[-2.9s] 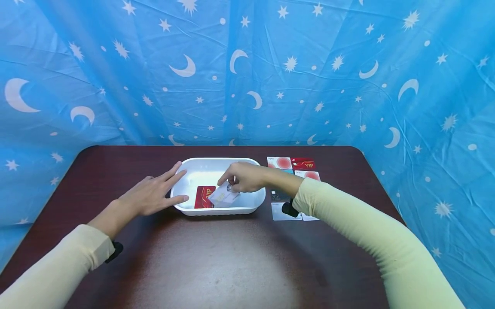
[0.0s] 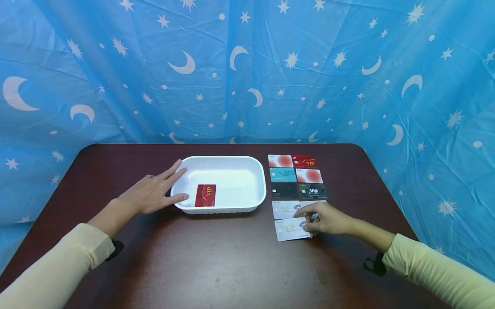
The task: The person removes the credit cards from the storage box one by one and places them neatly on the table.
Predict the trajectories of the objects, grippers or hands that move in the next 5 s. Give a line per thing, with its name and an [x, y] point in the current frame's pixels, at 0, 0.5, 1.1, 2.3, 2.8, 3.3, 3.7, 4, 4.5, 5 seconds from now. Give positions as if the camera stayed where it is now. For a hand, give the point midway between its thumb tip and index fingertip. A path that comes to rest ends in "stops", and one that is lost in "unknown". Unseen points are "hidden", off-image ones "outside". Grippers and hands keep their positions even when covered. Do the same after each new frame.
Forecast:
white VIP card: [292, 228] [293, 229] [289, 230] [281, 229] stops
right hand: [293, 224] [292, 224] [292, 218] [235, 157] [216, 168] [202, 170] [194, 176] [193, 180] stops

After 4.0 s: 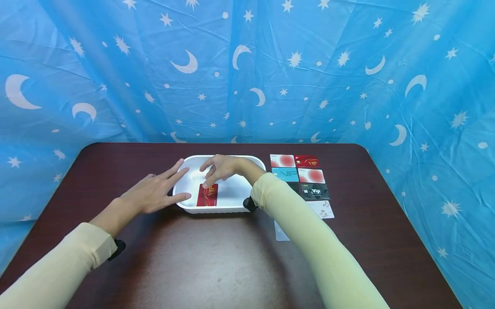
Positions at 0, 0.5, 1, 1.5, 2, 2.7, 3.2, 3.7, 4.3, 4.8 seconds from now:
red VIP card: [207, 195] [207, 195] [207, 195] [207, 196] [207, 195] [207, 194] [212, 193] [220, 193] [229, 191] [246, 189]
right hand: [195, 180] [197, 181] [197, 183] [197, 185] [198, 184] [198, 182] [204, 183] [217, 184] [231, 182] [252, 181]

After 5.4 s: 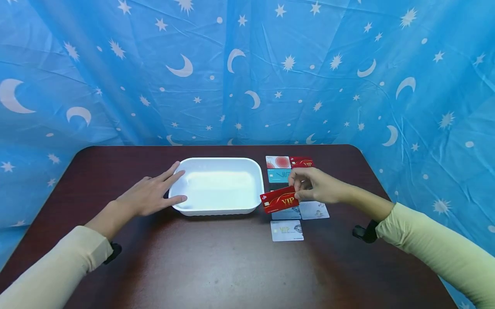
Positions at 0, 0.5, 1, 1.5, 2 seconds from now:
red VIP card: [279, 199] [303, 210] [315, 218] [323, 225] [321, 228]
right hand: [286, 194] [309, 205] [320, 212] [328, 218] [325, 223]

